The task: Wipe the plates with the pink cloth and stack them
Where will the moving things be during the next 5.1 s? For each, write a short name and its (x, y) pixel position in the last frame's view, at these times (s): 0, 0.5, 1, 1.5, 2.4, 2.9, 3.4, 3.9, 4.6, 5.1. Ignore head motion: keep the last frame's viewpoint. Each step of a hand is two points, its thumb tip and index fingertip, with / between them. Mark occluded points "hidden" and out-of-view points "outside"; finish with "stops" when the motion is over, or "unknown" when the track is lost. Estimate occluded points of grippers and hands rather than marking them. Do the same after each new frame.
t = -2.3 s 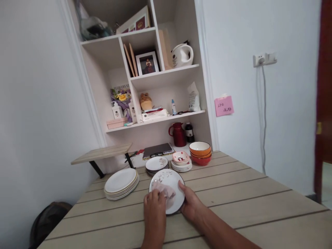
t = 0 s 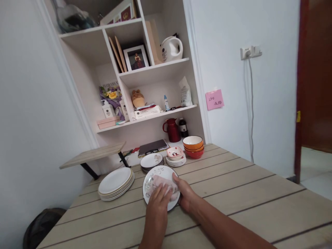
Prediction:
pink cloth: (165, 185) (158, 187) (163, 187) (161, 188) (161, 190) (155, 187) (163, 188) (161, 190) (160, 190) (163, 188)
left hand: (163, 200)/(172, 191) (158, 199)/(166, 188) (160, 203)/(172, 188) (161, 201)/(169, 189) (162, 203)/(170, 191) (156, 199)/(162, 186) (161, 202)/(170, 189) (161, 201)/(168, 189) (161, 200)/(166, 187) (163, 200)/(169, 187)

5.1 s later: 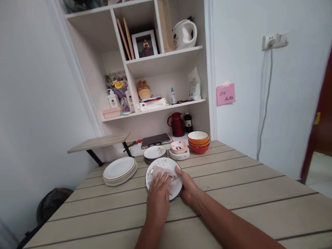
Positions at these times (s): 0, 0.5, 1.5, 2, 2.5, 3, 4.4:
pink cloth: (165, 178) (163, 181) (167, 179) (157, 178) (169, 177) (162, 180) (162, 179)
left hand: (165, 189)/(171, 178) (164, 191)/(168, 179) (167, 192)/(175, 183) (160, 186)/(163, 177) (168, 193)/(177, 182) (163, 191)/(168, 180) (161, 192)/(168, 177)

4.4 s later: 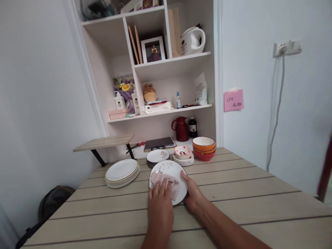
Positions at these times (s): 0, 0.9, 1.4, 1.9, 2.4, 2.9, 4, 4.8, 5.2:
white floral plate with dark rim: (169, 183) (167, 187) (167, 185) (169, 182) (166, 189) (169, 185) (163, 195) (165, 191) (169, 184)
pink cloth: (164, 185) (167, 189) (172, 192) (175, 191) (166, 187) (170, 184) (165, 187) (164, 188) (168, 187)
left hand: (164, 198)/(171, 183) (170, 197)/(174, 186) (164, 192)/(169, 185) (168, 198)/(180, 191) (164, 193)/(163, 183) (165, 194)/(175, 184) (172, 195)/(175, 183) (167, 196)/(172, 179) (169, 200)/(179, 187)
right hand: (179, 171)/(170, 175) (177, 171)/(167, 176) (178, 171)/(168, 176) (180, 168)/(170, 175) (176, 173)/(167, 179) (179, 169)/(169, 175) (172, 175)/(163, 181) (174, 174)/(166, 179) (180, 171)/(170, 176)

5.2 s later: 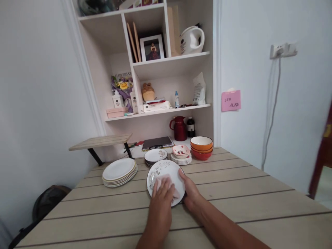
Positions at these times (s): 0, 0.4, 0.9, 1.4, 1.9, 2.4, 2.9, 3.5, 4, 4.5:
white floral plate with dark rim: (167, 183) (162, 190) (162, 186) (161, 192) (169, 182) (164, 188) (163, 191) (166, 185) (164, 184) (161, 192)
pink cloth: (166, 186) (169, 189) (164, 182) (163, 185) (168, 189) (156, 185) (167, 191) (165, 187) (171, 184) (158, 181)
left hand: (167, 199)/(176, 186) (166, 202)/(177, 181) (165, 193)/(173, 186) (164, 195)/(173, 184) (170, 199)/(178, 190) (158, 191)/(165, 180) (166, 197)/(176, 181) (165, 195)/(174, 188) (175, 200)/(182, 190) (159, 191)/(163, 173)
right hand: (177, 170)/(168, 175) (172, 172)/(163, 179) (174, 171)/(161, 177) (171, 173)/(162, 179) (180, 168)/(170, 173) (173, 173)/(166, 178) (172, 173)/(163, 178) (177, 171)/(167, 175) (175, 169)/(165, 177) (171, 174)/(163, 178)

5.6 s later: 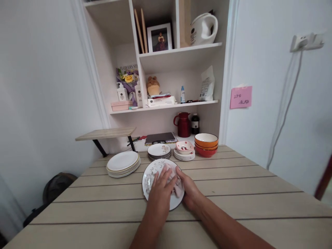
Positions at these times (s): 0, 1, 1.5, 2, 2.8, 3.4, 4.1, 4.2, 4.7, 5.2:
white floral plate with dark rim: (163, 185) (167, 179) (171, 175) (166, 183) (166, 184) (170, 178) (172, 174) (171, 174) (166, 182) (166, 184)
pink cloth: (170, 179) (165, 177) (175, 180) (160, 175) (164, 175) (174, 183) (170, 182) (171, 184) (163, 174) (170, 177)
left hand: (168, 188)/(179, 178) (164, 188)/(168, 172) (169, 193)/(177, 179) (160, 186)/(160, 172) (164, 185)/(164, 171) (173, 189)/(178, 180) (169, 189)/(171, 181) (170, 190)/(174, 183) (162, 188)/(164, 172) (168, 190)/(173, 174)
right hand: (174, 167)/(165, 171) (179, 166)/(171, 169) (182, 166)/(173, 169) (176, 167)/(169, 171) (176, 168)/(168, 172) (180, 166)/(172, 169) (182, 165)/(176, 168) (181, 164)/(175, 168) (176, 166)/(168, 171) (175, 167)/(167, 171)

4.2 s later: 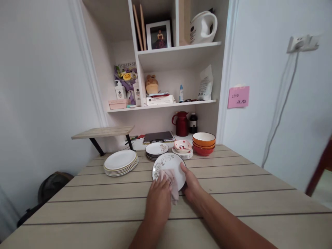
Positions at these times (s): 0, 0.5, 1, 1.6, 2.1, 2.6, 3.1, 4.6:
white floral plate with dark rim: (169, 172) (164, 181) (163, 182) (167, 175) (168, 173) (170, 170) (166, 175) (174, 165)
pink cloth: (169, 183) (161, 173) (168, 176) (163, 174) (176, 178) (167, 169) (160, 169) (172, 167)
left hand: (168, 188)/(172, 181) (160, 187)/(162, 171) (165, 188)/(171, 173) (161, 184)/(164, 172) (176, 184)/(183, 173) (166, 176)/(170, 169) (162, 176)/(162, 166) (163, 178)/(170, 169)
right hand: (179, 163)/(173, 166) (174, 165)/(166, 169) (173, 166)/(165, 169) (179, 164)/(170, 167) (180, 163)/(170, 165) (182, 162)/(173, 163) (177, 163)/(169, 165) (189, 157)/(178, 158)

